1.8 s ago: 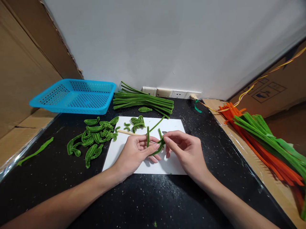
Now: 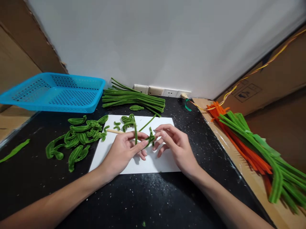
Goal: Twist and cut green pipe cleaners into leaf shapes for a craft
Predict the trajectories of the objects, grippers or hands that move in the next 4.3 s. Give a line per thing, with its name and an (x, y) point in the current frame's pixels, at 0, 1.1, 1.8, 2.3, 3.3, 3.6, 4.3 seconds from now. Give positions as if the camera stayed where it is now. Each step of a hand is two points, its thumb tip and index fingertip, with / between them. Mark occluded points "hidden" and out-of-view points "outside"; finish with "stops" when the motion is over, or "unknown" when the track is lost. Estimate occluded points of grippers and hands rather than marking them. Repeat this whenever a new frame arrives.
bent green pipe cleaner: (149, 142) (148, 148) (145, 146) (149, 156) (145, 148) (145, 142) (144, 146)
left hand: (152, 141)/(148, 138) (154, 143)/(147, 136) (150, 138)/(145, 135) (155, 146)/(154, 145) (154, 142)/(149, 140) (154, 144)/(156, 136) (152, 148)/(149, 143)
right hand: (158, 133)/(156, 132) (149, 152)/(154, 137) (147, 142)/(148, 145) (157, 138)/(153, 131) (152, 147)/(151, 148) (155, 142)/(158, 144) (153, 143)/(153, 144)

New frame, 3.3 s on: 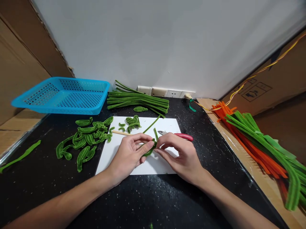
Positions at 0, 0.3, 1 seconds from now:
left hand: (160, 143)/(154, 141) (160, 145)/(161, 137) (158, 149)/(155, 144)
right hand: (157, 148)/(157, 149) (161, 143)/(164, 145) (159, 145)/(159, 145)

